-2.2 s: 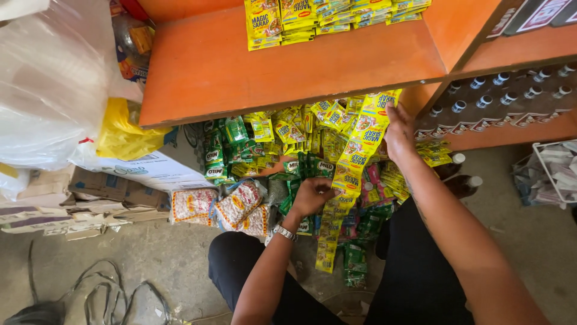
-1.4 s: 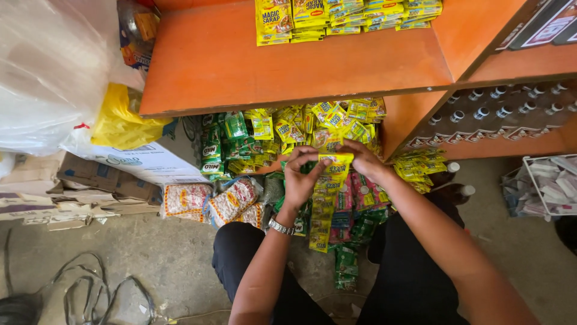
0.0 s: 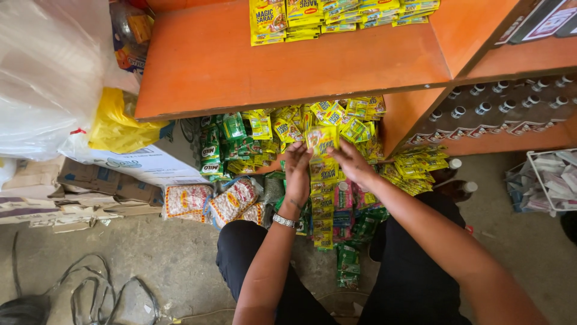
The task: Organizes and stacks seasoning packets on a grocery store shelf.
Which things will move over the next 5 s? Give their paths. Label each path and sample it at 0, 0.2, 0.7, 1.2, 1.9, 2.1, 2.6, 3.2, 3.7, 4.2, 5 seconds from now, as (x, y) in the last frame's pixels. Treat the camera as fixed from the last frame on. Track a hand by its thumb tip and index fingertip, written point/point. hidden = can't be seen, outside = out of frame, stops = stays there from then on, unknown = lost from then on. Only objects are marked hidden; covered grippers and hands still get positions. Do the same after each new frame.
yellow Magic Sarap sachet strip: (324, 167) (332, 158) (363, 156) (364, 140) (329, 153) (326, 158) (340, 154) (347, 140) (347, 142) (334, 148) outside
left hand: (306, 151)/(300, 144) (325, 164)/(316, 149) (335, 203)/(338, 189) (336, 181)/(327, 152) (321, 166)/(310, 131) (319, 167)/(300, 126) (321, 169)/(298, 134) (333, 165)/(329, 173) (336, 171)/(322, 156) (348, 170)/(316, 142) outside
right hand: (328, 150)/(324, 139) (341, 136)/(336, 132) (388, 111)/(386, 103) (381, 113)/(380, 106) (344, 146)/(334, 137) (342, 138)/(333, 137) (335, 146)/(335, 139) (344, 135)/(350, 130) (349, 133)/(348, 132) (350, 135)/(346, 129) (351, 55)/(362, 47)

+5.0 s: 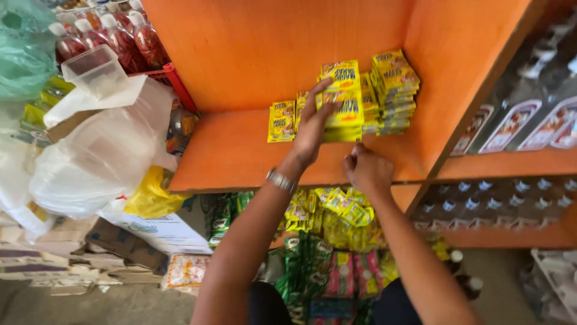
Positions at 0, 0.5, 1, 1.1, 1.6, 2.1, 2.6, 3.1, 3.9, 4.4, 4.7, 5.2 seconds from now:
yellow Magic Sarap sachet strip: (342, 97) (366, 68) (363, 75) (366, 75) (364, 75) (364, 75) (364, 75) hidden hidden hidden hidden hidden
long yellow Magic Sarap sachet strip: hidden hidden hidden hidden hidden hidden hidden hidden hidden (327, 246) (332, 246) (344, 263)
left hand: (334, 104)/(330, 79) (358, 68)/(351, 58) (362, 73)/(346, 64) (362, 75)/(347, 59) (316, 69)/(311, 71) (347, 82)/(330, 82) (338, 87)/(320, 76) (331, 235)/(332, 227) (320, 282)/(315, 266) (320, 278)/(316, 249) (327, 288)/(325, 237) (334, 310)/(361, 322)
right hand: (344, 159)/(353, 152) (347, 156)/(355, 157) (347, 156)/(355, 158) (347, 156)/(355, 158) (345, 159)/(354, 160) (348, 158)/(356, 159) (348, 158)/(356, 156) (336, 217)/(339, 218) (377, 235)/(377, 229) (331, 270)/(327, 267) (335, 268)/(330, 270) (362, 222)/(360, 209)

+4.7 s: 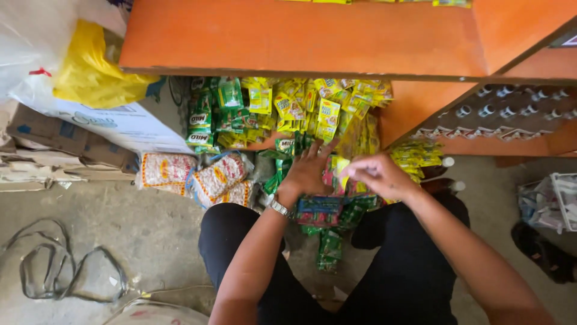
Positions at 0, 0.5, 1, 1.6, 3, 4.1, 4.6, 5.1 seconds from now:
long yellow Magic Sarap sachet strip: (347, 149) (365, 169) (301, 164) (318, 180) (350, 184) (347, 160) (374, 158) (372, 154)
left hand: (331, 190)/(336, 138) (352, 217)/(375, 227) (280, 183)/(327, 207) (324, 149)/(327, 146) (348, 149)/(348, 131) (343, 166)/(339, 150) (333, 208)/(333, 202) (347, 173)/(344, 165)
right hand: (348, 172)/(341, 174) (392, 124)/(391, 107) (354, 171)/(342, 166) (333, 213)/(316, 206) (358, 150)/(353, 137) (359, 131)/(355, 123) (423, 108)/(424, 101) (404, 111)/(406, 105)

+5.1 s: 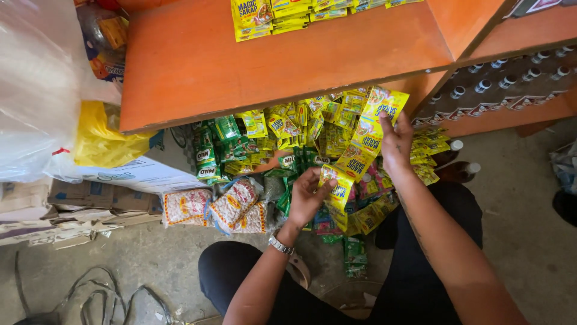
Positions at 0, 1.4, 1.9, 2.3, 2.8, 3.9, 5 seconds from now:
long yellow Magic Sarap sachet strip: (357, 161) (349, 168) (343, 188) (329, 179) (337, 171) (341, 167) (359, 162)
left hand: (334, 183)/(332, 175) (341, 172)/(331, 153) (312, 162)/(317, 151) (304, 158)/(311, 146) (320, 160)/(322, 150) (335, 166)/(334, 160) (318, 164)/(323, 160)
right hand: (382, 113)/(384, 106) (358, 130)/(353, 119) (365, 132)/(348, 138) (335, 149)/(330, 161) (343, 145)/(336, 139) (338, 142)/(334, 136) (376, 147)/(362, 132)

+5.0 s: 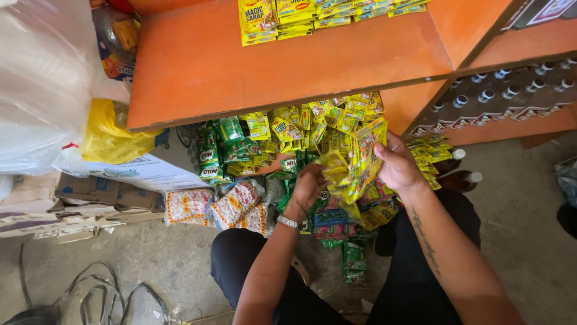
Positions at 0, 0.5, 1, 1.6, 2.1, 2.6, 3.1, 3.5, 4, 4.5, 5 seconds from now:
long yellow Magic Sarap sachet strip: (361, 164) (342, 162) (336, 161) (330, 161) (335, 161) (374, 158) (387, 141) (361, 156) (359, 152) (355, 147) (360, 136)
left hand: (320, 167)/(326, 163) (313, 155)/(316, 145) (309, 152)/(319, 144) (314, 153)/(319, 148) (310, 154)/(319, 152) (353, 183)/(351, 168) (292, 153)/(294, 140) (316, 165)/(317, 145) (346, 184)/(347, 154) (353, 177)/(339, 153) (346, 174)/(330, 150)
right hand: (377, 148)/(364, 133) (348, 149)/(339, 141) (332, 150)/(331, 135) (327, 155)/(335, 135) (333, 152)/(331, 143) (394, 141)/(383, 125) (436, 132)/(420, 121) (375, 144)/(371, 134) (366, 130)/(364, 119) (360, 127)/(361, 116) (354, 142)/(353, 130)

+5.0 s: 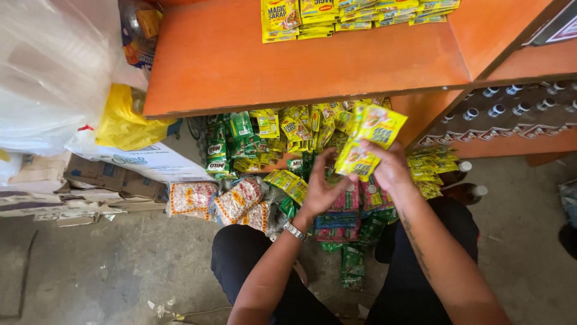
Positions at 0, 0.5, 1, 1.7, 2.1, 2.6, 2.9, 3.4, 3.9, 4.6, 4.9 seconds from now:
long yellow Magic Sarap sachet strip: (370, 142) (387, 140) (353, 165) (338, 170) (349, 172) (387, 153) (392, 144) (349, 159) (325, 164) (329, 149) (306, 79)
left hand: (354, 178)/(339, 153) (322, 166)/(334, 180) (299, 151)/(319, 145) (329, 158)/(327, 147) (325, 158)/(331, 151) (332, 164)/(356, 186) (332, 164)/(338, 161) (321, 156)/(335, 148) (320, 164)/(311, 149) (335, 173)/(340, 147) (297, 107)/(296, 67)
right hand: (363, 147)/(363, 136) (383, 137)/(387, 126) (355, 168)/(347, 153) (334, 178)/(335, 150) (344, 177)/(343, 154) (394, 166)/(386, 129) (407, 149)/(398, 125) (350, 156)/(347, 152) (328, 173)/(340, 129) (336, 155)/(345, 109) (377, 128)/(360, 87)

